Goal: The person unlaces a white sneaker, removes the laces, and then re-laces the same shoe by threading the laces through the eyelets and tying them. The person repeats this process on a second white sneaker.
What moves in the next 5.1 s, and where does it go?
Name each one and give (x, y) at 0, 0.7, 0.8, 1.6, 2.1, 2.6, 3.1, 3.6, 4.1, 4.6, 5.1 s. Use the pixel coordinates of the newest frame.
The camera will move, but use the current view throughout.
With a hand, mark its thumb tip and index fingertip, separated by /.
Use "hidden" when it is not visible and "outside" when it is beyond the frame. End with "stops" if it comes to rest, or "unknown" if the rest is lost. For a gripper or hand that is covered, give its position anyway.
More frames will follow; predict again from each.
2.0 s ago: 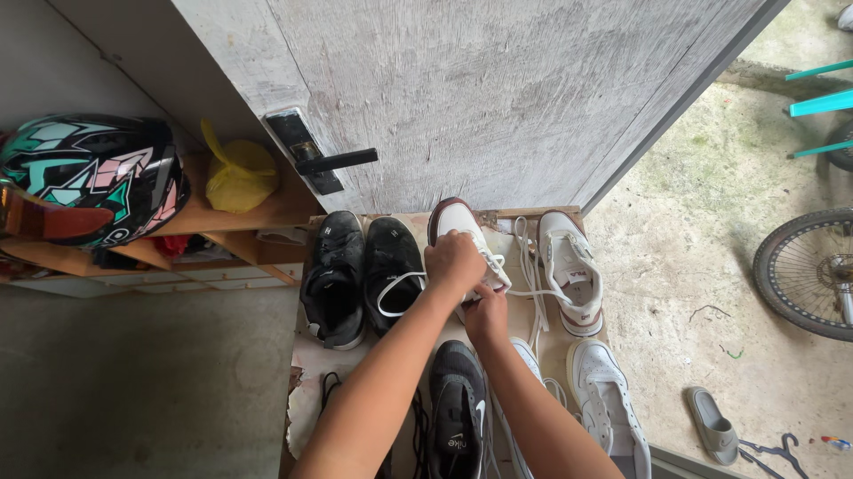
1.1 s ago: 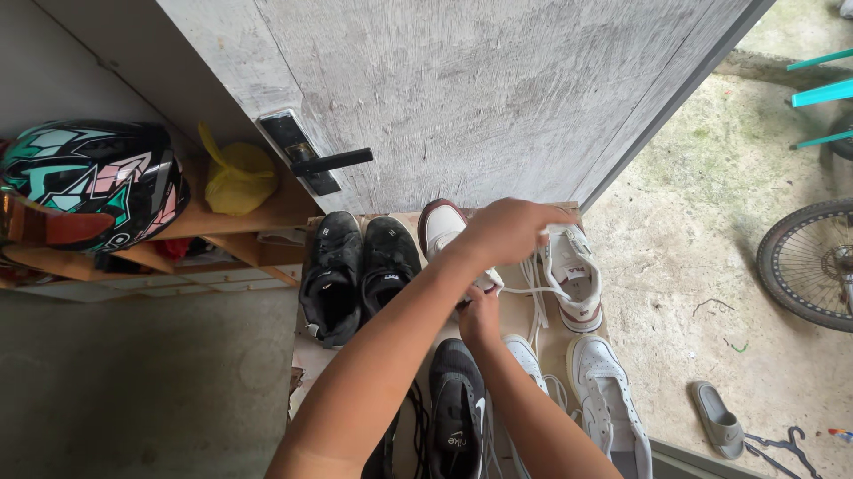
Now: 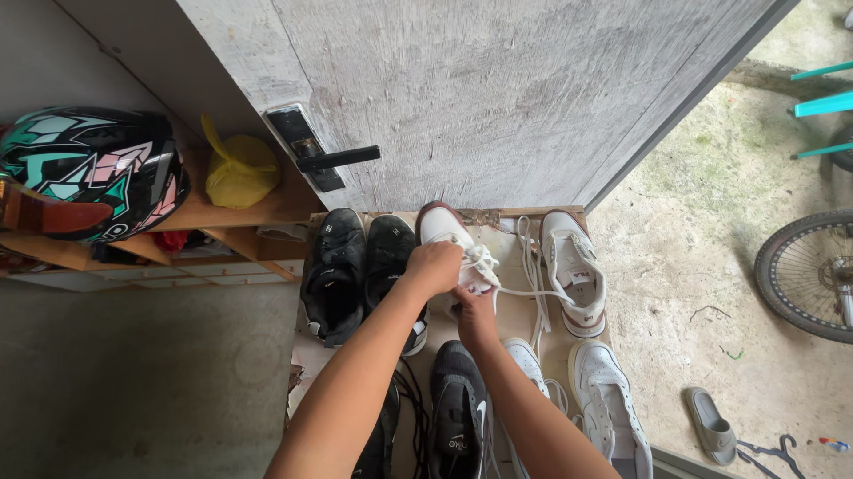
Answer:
white sneaker with maroon trim: (460, 259) (461, 260) (463, 261) (454, 268) (458, 262) (469, 257) (471, 253) (466, 257) (465, 256) (455, 259) (469, 282)
white shoelace: (477, 258) (475, 253) (478, 256) (475, 267) (477, 259) (467, 262) (457, 266) (449, 270) (435, 284) (462, 261) (473, 262)
left hand: (452, 269)/(451, 265) (452, 260)/(452, 259) (453, 258)/(452, 258) (455, 255)/(454, 255) (479, 261)/(460, 266) (426, 255)/(428, 266) (395, 301)/(394, 304) (384, 314)/(385, 306) (494, 275)/(478, 261) (479, 276)/(471, 268) (464, 262)/(465, 260)
right hand: (455, 284)/(469, 266) (449, 286)/(464, 266) (449, 285)/(463, 266) (439, 296)/(451, 274) (449, 295)/(463, 272) (461, 290)/(465, 271) (493, 269)/(482, 261) (493, 269)/(486, 262) (493, 279)/(481, 273) (483, 283)/(479, 275) (490, 273)/(497, 270)

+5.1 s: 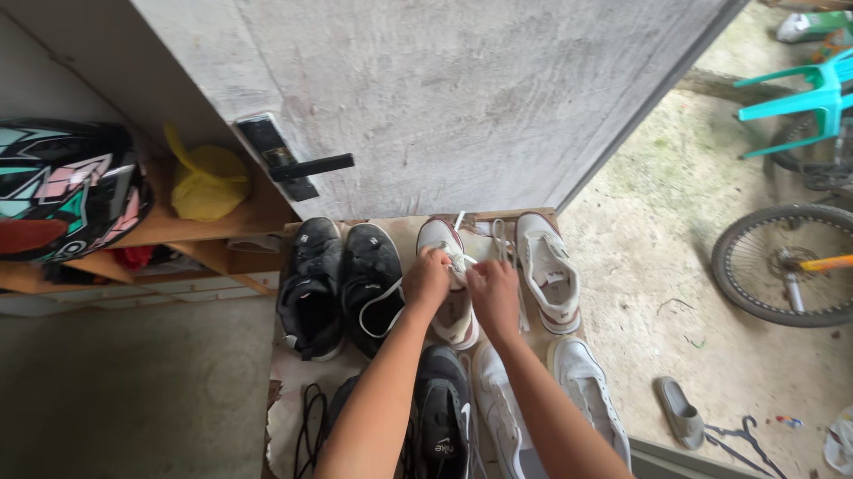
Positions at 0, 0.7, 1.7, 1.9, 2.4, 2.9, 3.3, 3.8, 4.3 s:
white shoelace: (453, 263) (453, 258) (440, 262) (444, 262) (453, 257) (472, 238) (458, 251) (458, 256) (458, 260)
left hand: (444, 264)/(446, 262) (424, 258)/(427, 256) (441, 276)/(437, 270) (439, 284)/(436, 284) (438, 292)/(419, 276) (442, 293)/(423, 276) (445, 291)/(427, 264) (441, 287)/(434, 275) (448, 265)/(433, 270)
right hand: (470, 273)/(477, 270) (477, 268)/(479, 255) (452, 263)/(446, 255) (462, 247)/(460, 247) (473, 257)/(460, 244) (515, 202)/(514, 203) (459, 265)/(445, 251) (452, 265)/(453, 263) (452, 266)/(454, 264)

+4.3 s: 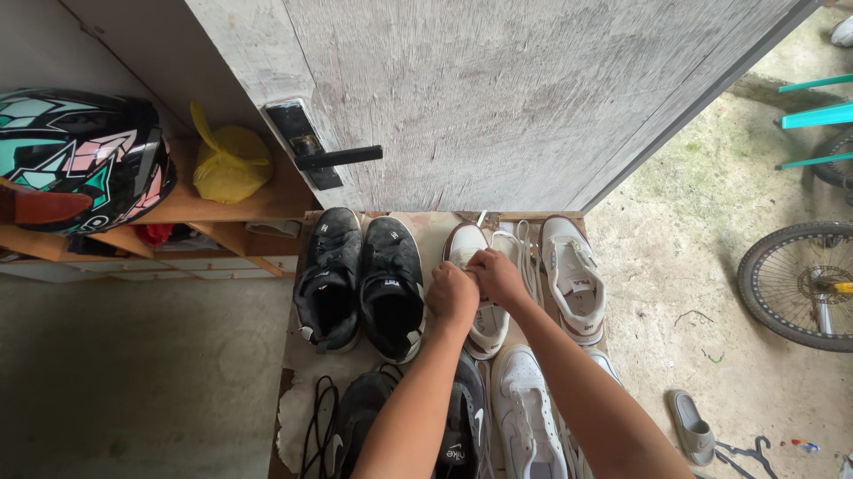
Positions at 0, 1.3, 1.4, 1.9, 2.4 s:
left hand: (467, 268)/(451, 271) (449, 250)/(446, 253) (442, 253)/(439, 254) (474, 267)/(470, 261) (471, 273)/(463, 266)
right hand: (470, 269)/(472, 267) (485, 274)/(494, 270) (483, 274)/(492, 269) (481, 277)/(492, 273) (478, 276)/(502, 267)

